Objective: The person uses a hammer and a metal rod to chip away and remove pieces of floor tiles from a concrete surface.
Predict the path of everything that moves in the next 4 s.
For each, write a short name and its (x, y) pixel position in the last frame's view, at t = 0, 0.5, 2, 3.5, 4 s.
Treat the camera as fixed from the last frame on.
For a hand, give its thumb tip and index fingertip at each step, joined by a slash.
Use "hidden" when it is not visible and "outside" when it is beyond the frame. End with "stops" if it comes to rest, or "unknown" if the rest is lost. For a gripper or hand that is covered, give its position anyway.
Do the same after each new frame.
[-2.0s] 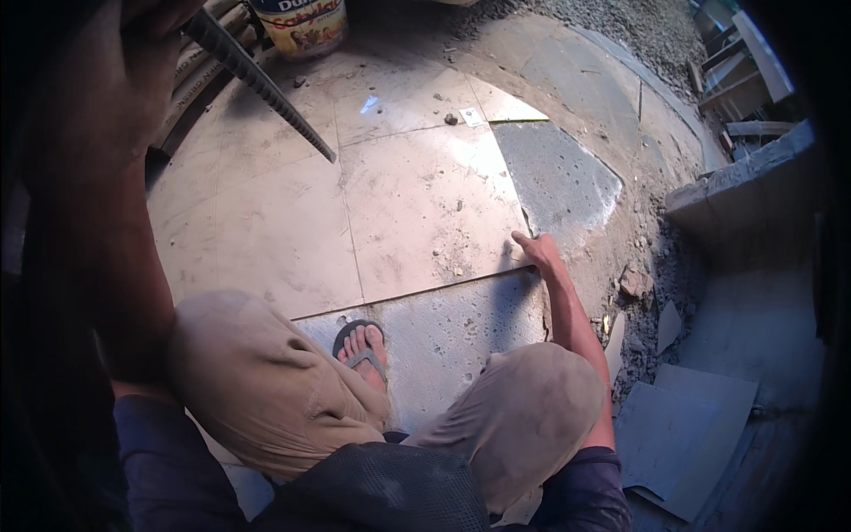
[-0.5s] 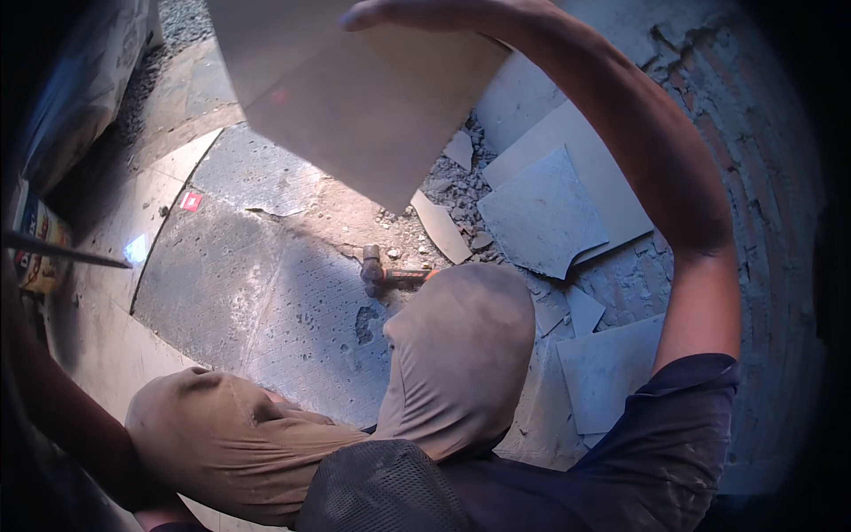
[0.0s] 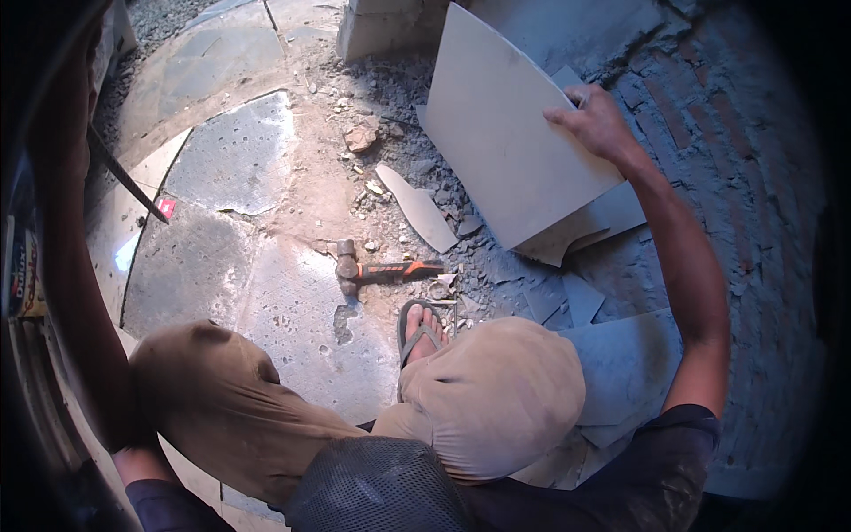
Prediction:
long metal chisel rod: (106, 157) (150, 112) (223, 288) (240, 299) (242, 298)
hammer with orange and black handle: (379, 271) (379, 271) (372, 273) (359, 201) hidden
beige square floor tile: (512, 140) (534, 146) (395, 203) stops
right hand: (549, 112)/(554, 109) (586, 173)/(599, 165) (391, 279)/(391, 267) (359, 186)/(356, 210) (309, 248)/(321, 261)

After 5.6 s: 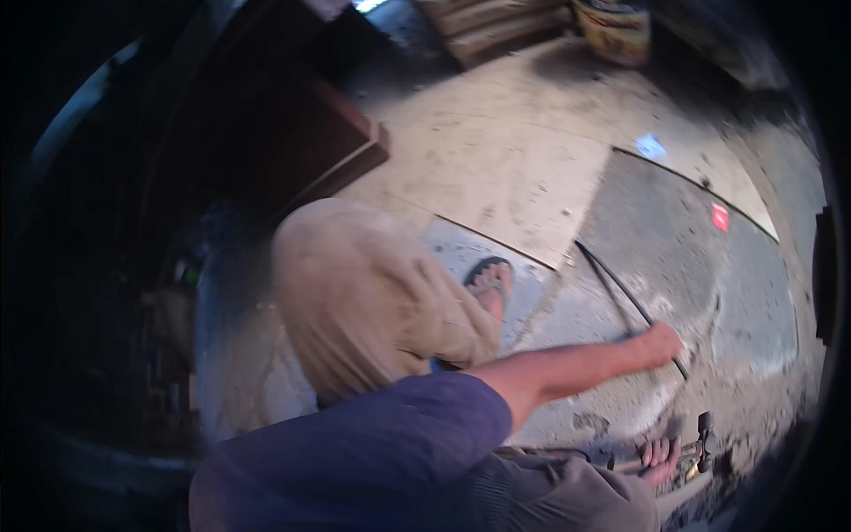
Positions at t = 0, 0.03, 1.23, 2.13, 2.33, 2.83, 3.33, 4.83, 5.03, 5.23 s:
long metal chisel rod: (637, 306) (641, 314) (632, 294) (636, 295) (634, 292) (633, 292) (634, 293) (633, 295) (632, 293) (635, 288)
hammer with orange and black handle: (678, 454) (678, 439) (665, 425) (693, 467) (673, 418) (666, 410) (673, 430) (664, 412) (669, 419) (665, 442)
beige square floor tile: (532, 193) (532, 193) (532, 193) (532, 193) (532, 193) (532, 193) (532, 193) (532, 193) (532, 193) (539, 175)
left hand: (665, 354)/(662, 353) (670, 358)/(668, 357) (659, 343)/(656, 340) (661, 344)/(657, 341) (660, 343)/(656, 338) (656, 344)/(655, 338) (663, 348)/(658, 341) (659, 351)/(653, 339) (657, 350)/(652, 338) (662, 334)/(654, 328)
right hand: (684, 428)/(671, 442) (681, 431)/(669, 448) (659, 423)/(657, 430) (694, 444)/(692, 445) (671, 417)/(668, 422) (671, 413)/(666, 424) (677, 419)/(673, 426) (663, 406)/(662, 409) (662, 412)/(663, 413) (663, 430)/(662, 432)

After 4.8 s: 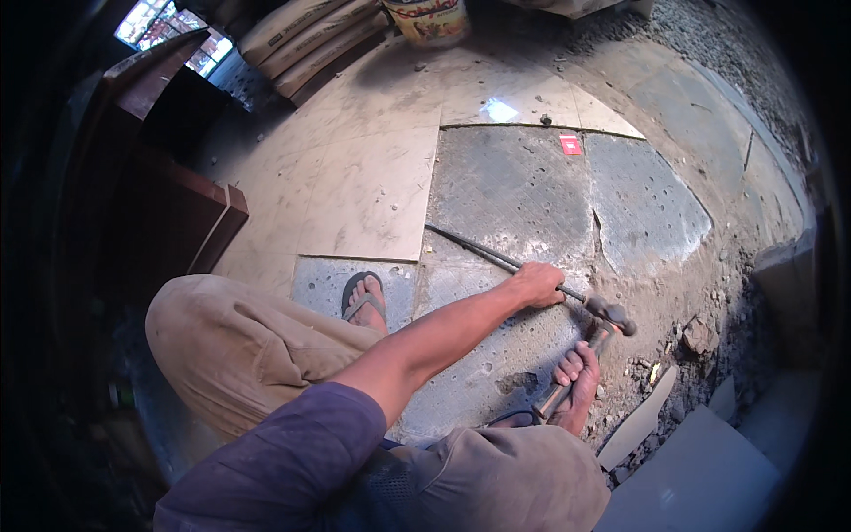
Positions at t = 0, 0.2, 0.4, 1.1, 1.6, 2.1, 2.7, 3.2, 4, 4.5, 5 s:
long metal chisel rod: (511, 261) (508, 259) (506, 254) (345, 64) (233, 141) (158, 226) (137, 262) (131, 263) (257, 150) (551, 166) (537, 145)
hammer with orange and black handle: (593, 348) (601, 352) (611, 372) (541, 339) (543, 351) stops
beige square floor tile: (370, 193) (370, 193) (367, 192) (350, 199) (376, 180) (380, 182) (367, 191) (343, 177) (687, 261) hidden outside
left hand: (560, 298)/(550, 289) (557, 298)/(548, 289) (553, 282)/(543, 281) outside (200, 87)/(157, 163) (130, 162)/(128, 202) (133, 218)/(132, 257) (137, 217)/(142, 255) (357, 149)/(326, 167) (664, 181)/(582, 181) (639, 158)/(589, 158)
right hand: (588, 344)/(589, 347) (589, 350)/(590, 351) (600, 364)/(601, 367) (540, 357)/(558, 342) (400, 233)/(412, 224) (392, 224)/(420, 224) (402, 215)/(417, 222) (365, 170)/(371, 171) (726, 197)/(717, 188) unknown

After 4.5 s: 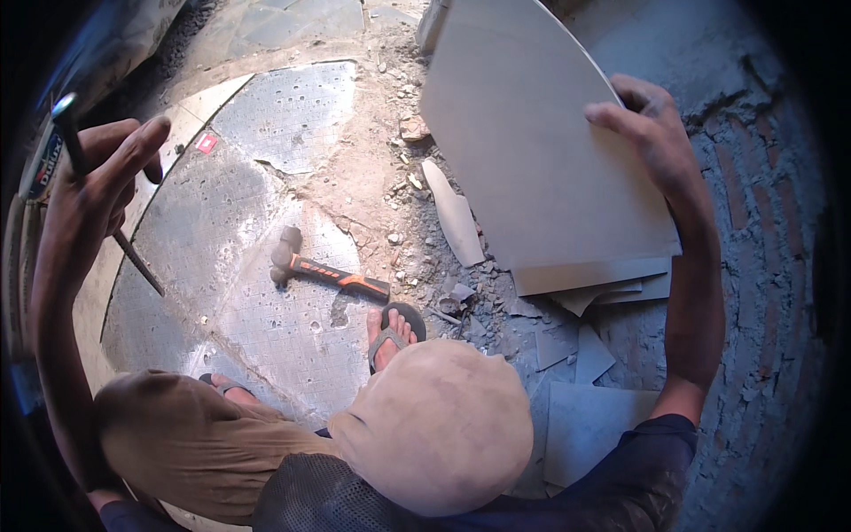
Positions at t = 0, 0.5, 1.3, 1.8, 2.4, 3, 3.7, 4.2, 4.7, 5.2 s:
long metal chisel rod: (101, 213) (117, 199) (100, 208) (128, 305) (145, 371) (148, 360) (155, 355) stops
hammer with orange and black handle: (326, 273) (326, 273) (326, 273) (326, 273) (315, 252) (160, 146) (187, 273) (187, 255) stops
beige square floor tile: (539, 146) (543, 185) (381, 232) stops
left hand: (147, 126)/(128, 189) (165, 119)/(151, 159) (105, 190)/(113, 204) (142, 250)/(146, 274) (145, 317)/(153, 332) (150, 300)/(156, 313) (160, 302)/(164, 312) (164, 306)/(168, 311) (159, 302)/(164, 310) (165, 310)/(165, 305)
right hand: (580, 102)/(581, 109) (611, 195)/(613, 194) (617, 173)/(633, 163) (367, 241)/(370, 212) (322, 263)/(320, 251) (169, 144)/(183, 142) (183, 269)/(192, 272) (183, 249)/(188, 253) (188, 259)/(195, 259) (186, 259)/(193, 255)

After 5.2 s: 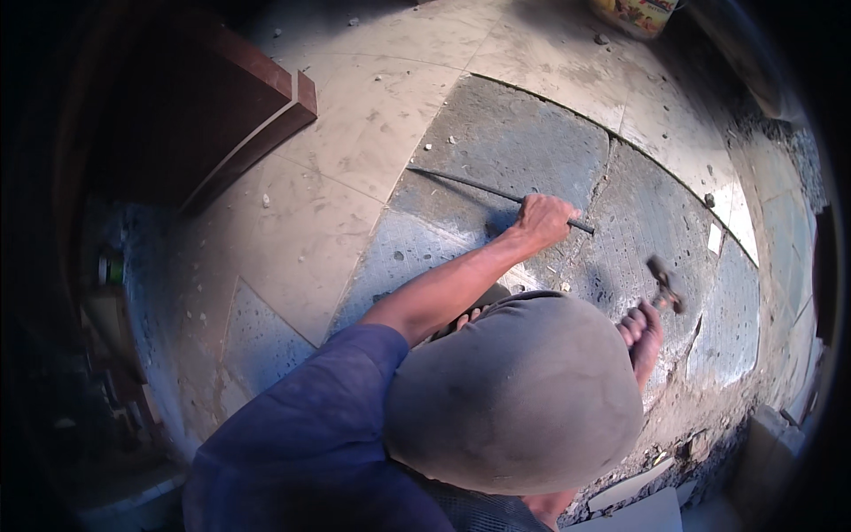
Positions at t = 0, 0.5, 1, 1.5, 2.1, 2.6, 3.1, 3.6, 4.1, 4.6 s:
hammer with orange and black handle: (649, 311) (624, 295) (613, 288) (639, 299) (656, 316) (680, 333) (658, 316) (646, 306) (610, 286) (659, 319)
left hand: (566, 219)/(569, 216) (563, 218)/(562, 216) (565, 221)/(561, 217) (567, 220)/(561, 220) (559, 221)/(555, 219) (561, 224)/(558, 220) (561, 224)/(556, 221) (560, 225)/(558, 213) (548, 235)/(550, 194) (545, 233)/(546, 193)
right hand: (647, 303)/(648, 311) (620, 296)/(623, 301) (606, 285)/(611, 293) (628, 286)/(632, 296) (652, 294)/(652, 303) (684, 309)/(684, 320) (668, 302)/(670, 313) (652, 297)/(656, 310) (606, 277)/(610, 287) (655, 300)/(654, 311)

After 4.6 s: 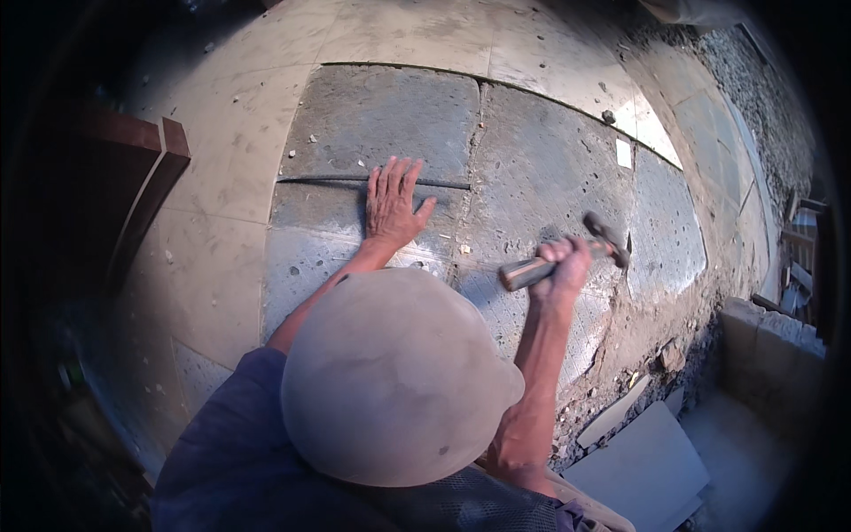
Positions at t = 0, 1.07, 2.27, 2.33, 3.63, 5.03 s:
hammer with orange and black handle: (572, 255) (614, 256) (578, 251) (592, 252) (549, 232) (537, 222)
right hand: (567, 234)/(568, 245) (616, 234)/(620, 244) (562, 228)/(567, 235) (595, 233)/(600, 242) (543, 222)/(552, 234) (532, 218)/(540, 229)

